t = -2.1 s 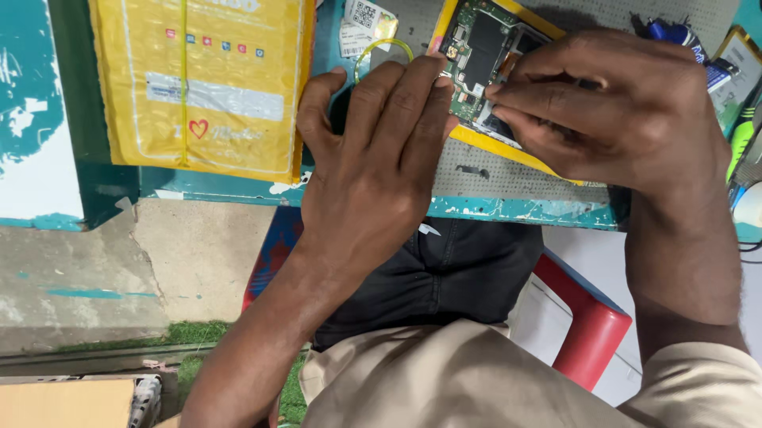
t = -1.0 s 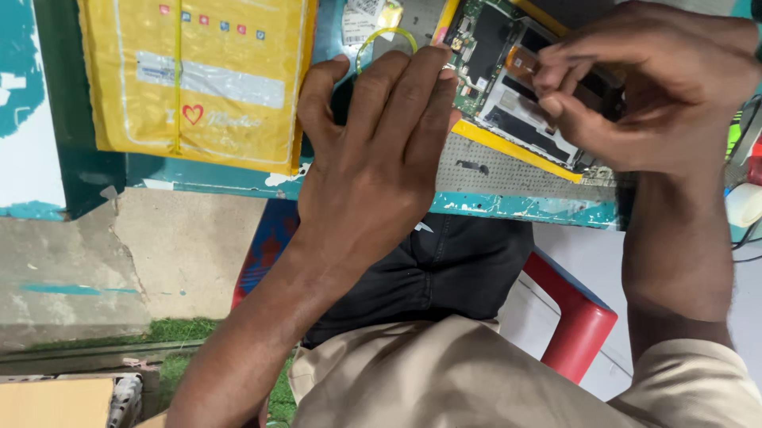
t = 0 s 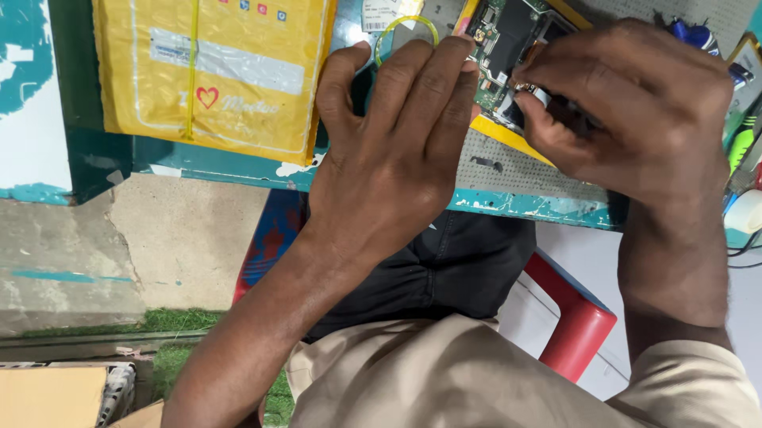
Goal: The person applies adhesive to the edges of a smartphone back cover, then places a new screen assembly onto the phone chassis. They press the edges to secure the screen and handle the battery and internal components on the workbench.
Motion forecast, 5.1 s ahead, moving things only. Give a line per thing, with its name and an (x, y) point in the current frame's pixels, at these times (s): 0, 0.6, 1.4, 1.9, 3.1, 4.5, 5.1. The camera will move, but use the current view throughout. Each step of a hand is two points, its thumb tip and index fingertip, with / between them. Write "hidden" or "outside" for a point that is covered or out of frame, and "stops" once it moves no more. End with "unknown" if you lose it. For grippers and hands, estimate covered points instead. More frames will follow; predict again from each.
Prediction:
blue adhesive tube: (707, 50) (707, 50) (707, 50) (707, 50) (707, 50) (674, 85) outside
left hand: (442, 118)/(451, 78) (441, 120)/(453, 79) (443, 119)/(455, 79) (453, 120)/(462, 79) (474, 127)/(470, 94) (519, 97)/(563, 59) (703, 74)/(701, 38)
right hand: (539, 95)/(544, 82) (547, 94)/(538, 87) (537, 92)/(529, 89) (530, 88)/(526, 85) (553, 110)/(553, 98) (709, 141)/outside outside

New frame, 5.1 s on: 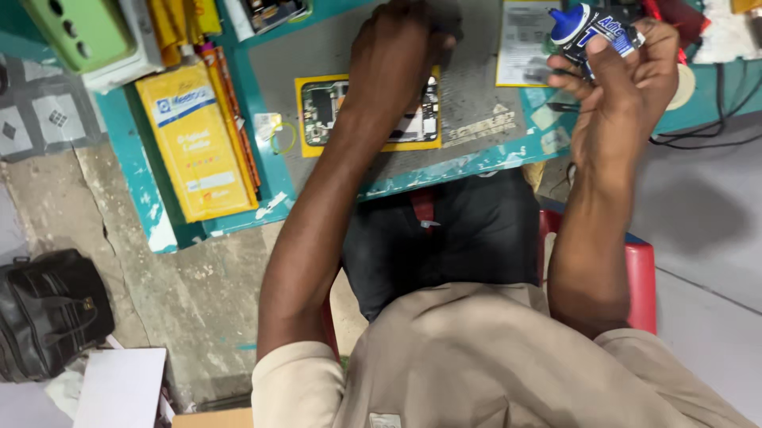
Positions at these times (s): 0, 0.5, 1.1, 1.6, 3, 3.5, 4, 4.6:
blue adhesive tube: (599, 38) (561, 71) (539, 136) (530, 139) (504, 136) (503, 134) (485, 147) hidden
small blue tube cap: hidden (467, 86) (437, 171) (434, 173) hidden (449, 141) (430, 153) hidden
left hand: (444, 38)/(424, 25) (475, 92)/(481, 67) (461, 166)/(460, 144) (457, 169)/(456, 148) (441, 185)/(464, 141) (432, 150)/(442, 123) (417, 182)/(430, 144) (403, 141)/(396, 122)
right hand: (597, 37)/(624, 30) (560, 71)/(577, 46) (525, 139)/(540, 116) (518, 142)/(532, 119) (489, 144)/(503, 114) (488, 136)/(510, 110) (473, 148)/(490, 121) outside

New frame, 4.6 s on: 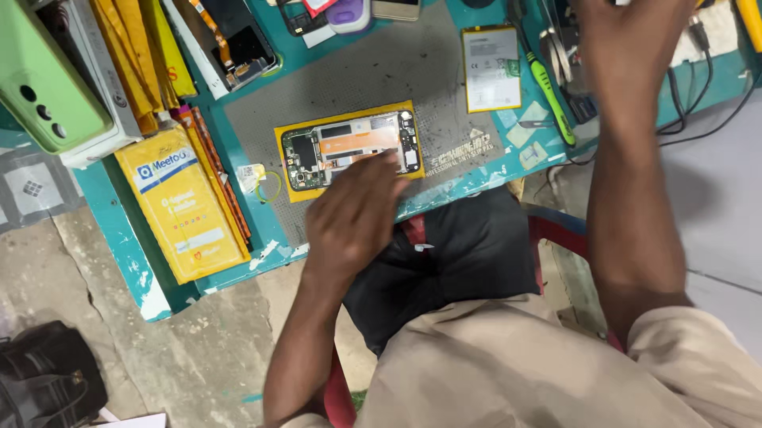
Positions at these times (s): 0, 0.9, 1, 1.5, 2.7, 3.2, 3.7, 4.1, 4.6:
white phone battery: (492, 69) (407, 137) (388, 151) (380, 139) (349, 138) (339, 137) (343, 137) (346, 141) (346, 148)
left hand: (397, 178)/(389, 161) (291, 187)/(267, 164) (293, 186)/(266, 164) (302, 185)/(274, 161) (302, 182)/(281, 163) (303, 181)/(282, 163) (302, 181)/(283, 161) (321, 188)/(310, 158) (349, 194)/(343, 166)
right hand: outside (424, 168)/(427, 129) (410, 179)/(402, 143) (406, 163)/(388, 140) (381, 162)/(354, 146) (378, 165)/(344, 145) (392, 148)/(353, 144) (388, 151)/(354, 140) (368, 141)/(343, 129)

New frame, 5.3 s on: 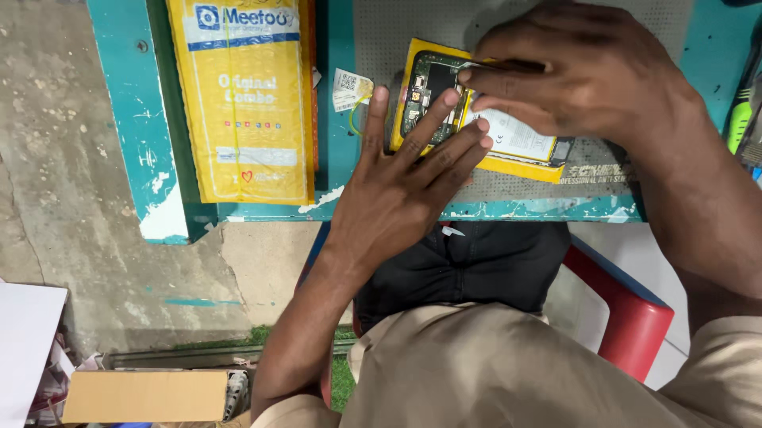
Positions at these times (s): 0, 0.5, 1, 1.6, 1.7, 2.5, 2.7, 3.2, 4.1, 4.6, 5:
opened smartphone: (488, 109) (488, 109) (488, 109) (487, 118) (485, 120) (523, 114) (552, 201) (514, 407) outside outside outside
white phone battery: (512, 126) (512, 126) (512, 126) (508, 134) (508, 136) (548, 132) (601, 232) hidden hidden hidden hidden
left hand: (461, 178)/(486, 142) (455, 179)/(483, 143) (411, 163)/(406, 149) (380, 152)/(388, 141) (373, 151)/(388, 133) (453, 172)/(464, 117) (512, 277)/(573, 207) outside outside outside outside
right hand: (494, 96)/(479, 81) (485, 97)/(480, 87) (487, 106)/(491, 97) (501, 193)/(504, 128) (499, 197)/(502, 134) (532, 175)/(545, 148) (585, 270)/(600, 233) outside/(525, 402) outside outside outside

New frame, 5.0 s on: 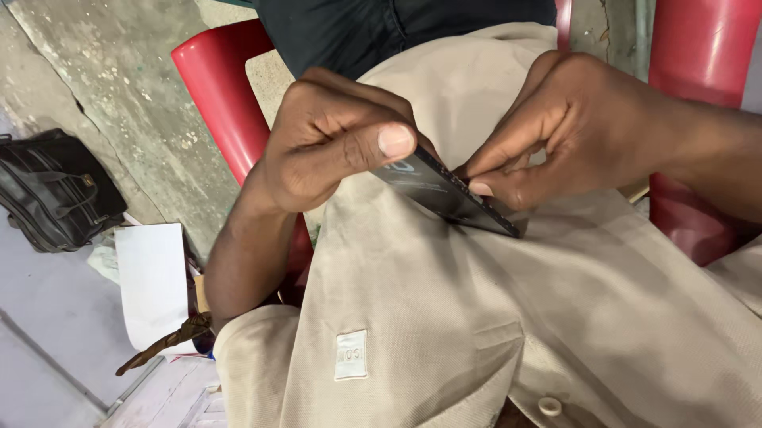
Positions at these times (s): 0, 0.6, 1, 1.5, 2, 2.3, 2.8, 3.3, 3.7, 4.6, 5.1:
left hand: (402, 137)/(406, 168) (402, 130)/(382, 175) (397, 129)/(368, 178) (396, 129)/(362, 177) (396, 127)/(365, 174) (394, 128)/(363, 176) (394, 129)/(374, 174) (394, 131)/(383, 174) (394, 131)/(405, 168) (392, 140)/(410, 167) (391, 142)/(419, 158)

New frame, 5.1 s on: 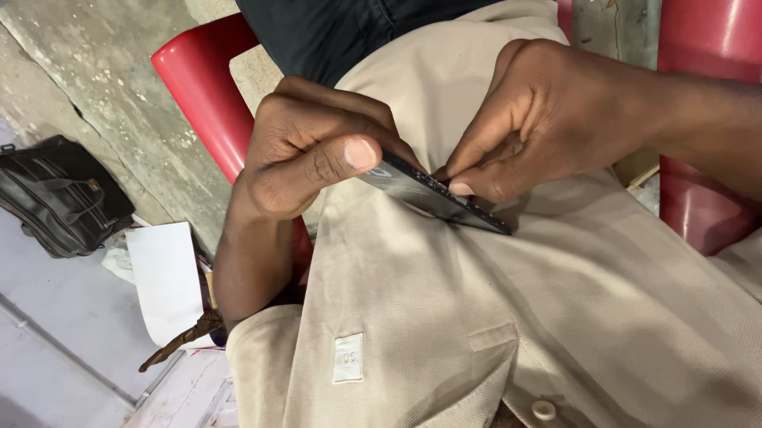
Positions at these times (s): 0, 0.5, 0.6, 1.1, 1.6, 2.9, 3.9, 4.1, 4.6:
left hand: (364, 150)/(399, 161) (363, 147)/(396, 161) (364, 145)/(396, 159) (364, 148)/(395, 160) (362, 148)/(395, 161) (365, 146)/(391, 167) (371, 138)/(330, 181) (374, 136)/(334, 178) (382, 136)/(350, 181)
right hand: (471, 193)/(450, 187) (469, 192)/(448, 189) (470, 190)/(447, 186) (470, 192)/(449, 186) (467, 189)/(449, 185) (464, 189)/(448, 191) (482, 170)/(469, 165) (479, 166)/(468, 164) (490, 158)/(482, 160)

